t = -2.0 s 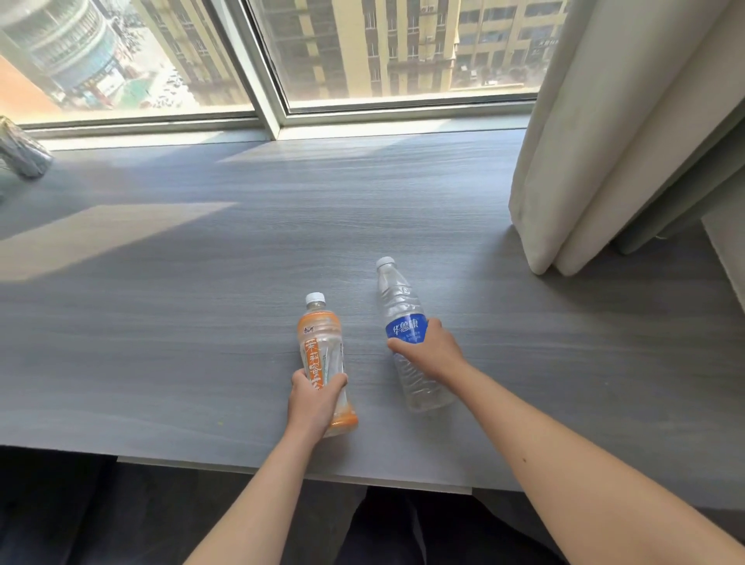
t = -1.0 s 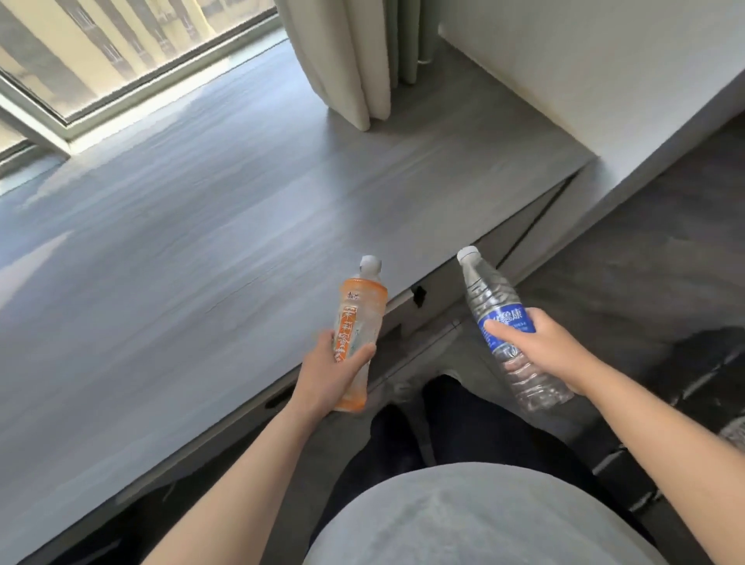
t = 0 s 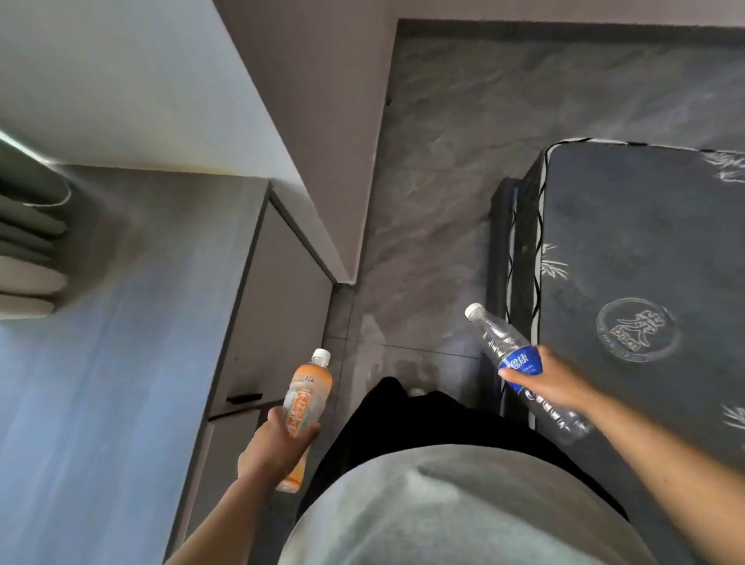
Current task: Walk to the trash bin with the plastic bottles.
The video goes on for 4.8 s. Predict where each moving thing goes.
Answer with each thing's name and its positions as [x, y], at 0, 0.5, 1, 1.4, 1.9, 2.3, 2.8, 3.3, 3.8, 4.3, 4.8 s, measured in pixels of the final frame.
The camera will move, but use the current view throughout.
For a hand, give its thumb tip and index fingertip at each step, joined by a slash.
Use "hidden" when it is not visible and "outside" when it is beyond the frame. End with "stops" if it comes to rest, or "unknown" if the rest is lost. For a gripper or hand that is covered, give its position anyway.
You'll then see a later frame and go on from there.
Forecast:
orange-label plastic bottle: [302, 419] [344, 310] [360, 265] [374, 184] [408, 95] [404, 67] outside outside outside outside outside
clear blue-label water bottle: [526, 372] [596, 394] [596, 249] [603, 210] [619, 145] [623, 58] [618, 57] [684, 5] outside outside outside
left hand: [317, 421]/[286, 416] [359, 314]/[328, 304] [376, 265]/[345, 265] [388, 183]/[361, 183] [422, 94]/[396, 98] [419, 64]/[392, 72] outside outside outside outside outside
right hand: [496, 373]/[521, 368] [569, 389]/[588, 399] [570, 240]/[586, 248] [576, 200]/[595, 214] [597, 135]/[613, 154] [603, 49]/[616, 65] [602, 47]/[612, 67] outside/[673, 18] outside/[692, 2] outside/[734, 15] outside

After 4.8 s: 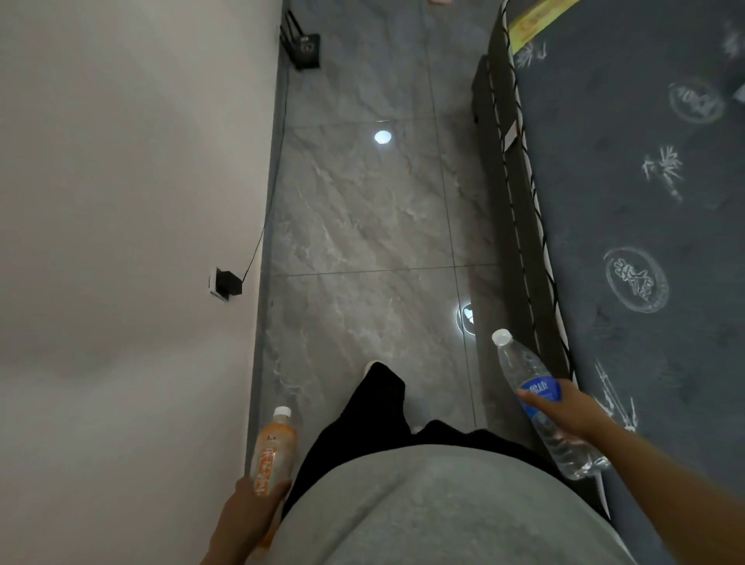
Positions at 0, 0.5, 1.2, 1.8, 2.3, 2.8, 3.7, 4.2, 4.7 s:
orange-label plastic bottle: [269, 479] [278, 283] [290, 181] [317, 49] [326, 24] outside outside outside outside
clear blue-label water bottle: [545, 403] [535, 341] [500, 150] [506, 89] outside outside outside outside outside
left hand: [290, 480]/[258, 486] [293, 280]/[269, 286] [305, 178]/[282, 190] [329, 45]/[309, 57] [340, 20]/[319, 35] outside outside outside outside
right hand: [517, 393]/[547, 387] [509, 331]/[531, 350] [480, 138]/[504, 153] [486, 78]/[505, 101] outside/[498, 5] outside outside outside outside

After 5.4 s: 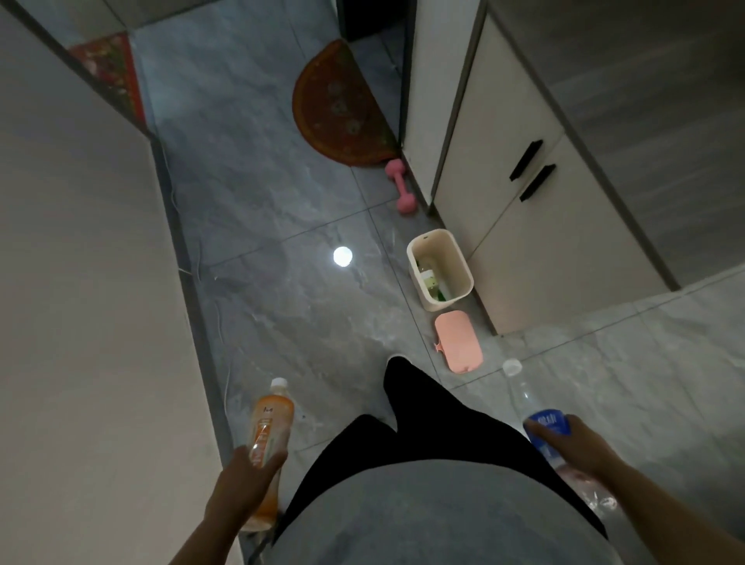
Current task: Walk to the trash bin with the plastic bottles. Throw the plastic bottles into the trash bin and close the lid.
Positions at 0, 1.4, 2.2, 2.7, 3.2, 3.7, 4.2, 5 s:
orange-label plastic bottle: [268, 452] [338, 229] [425, 259] [440, 278] [444, 272] stops
clear blue-label water bottle: [554, 436] [442, 309] [421, 286] [430, 292] [436, 281] [432, 272] stops
left hand: [284, 450]/[255, 458] [344, 212]/[339, 200] [417, 246]/[432, 238] [436, 267]/[449, 266] [433, 249]/[446, 253] [430, 248]/[438, 250] [431, 252]/[441, 250] [423, 239]/[430, 235]
right hand: [528, 424]/[551, 427] [428, 285]/[452, 307] [412, 269]/[436, 283] [418, 280]/[444, 287] [425, 275]/[449, 278] [425, 268]/[443, 265] [428, 267]/[443, 263] [447, 307]/[452, 307]

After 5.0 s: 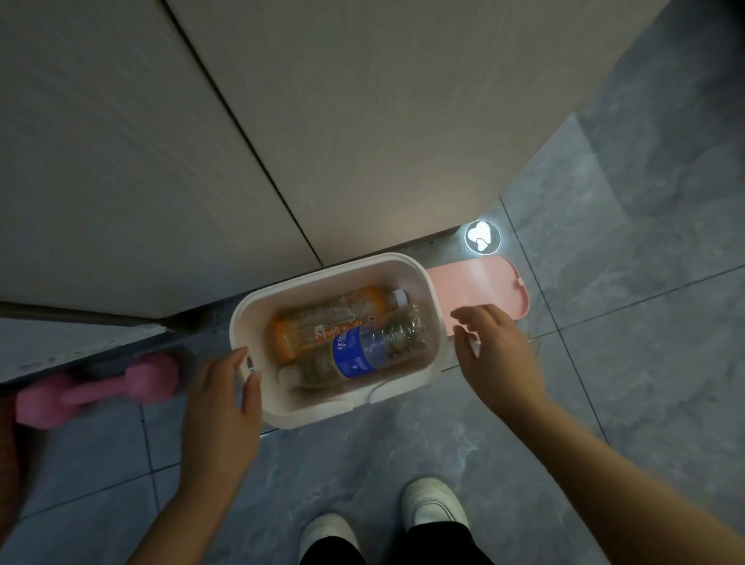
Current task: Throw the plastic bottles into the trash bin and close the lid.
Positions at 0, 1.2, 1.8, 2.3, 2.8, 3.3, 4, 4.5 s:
pink trash bin lid: [475, 292] [483, 302] [492, 305] [561, 291] [406, 319] [348, 339] [339, 337] [340, 333]
left hand: [251, 381]/[243, 355] [244, 359]/[241, 336] [242, 360]/[249, 355] [240, 367]/[253, 368] [245, 357]/[253, 367] [246, 355]/[241, 330] [243, 375]/[255, 361] [244, 366]/[246, 350]
right hand: [455, 329]/[450, 314] [476, 339]/[468, 330] [495, 347]/[502, 339] [567, 355]/[593, 346] [442, 362]/[454, 352] [381, 384]/[390, 365] [379, 378]/[411, 349] [404, 354]/[437, 325]

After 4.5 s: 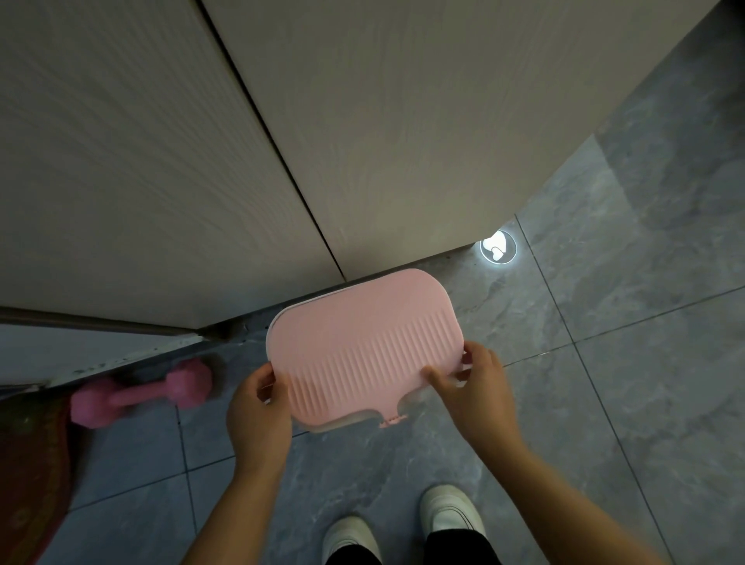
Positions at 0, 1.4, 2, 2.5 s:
left hand: [278, 375]/[279, 359] [288, 379]/[277, 353] [295, 379]/[273, 350] [297, 382]/[270, 352]
right hand: [424, 366]/[454, 339] [426, 356]/[453, 317] [425, 362]/[453, 324] [425, 364]/[458, 326]

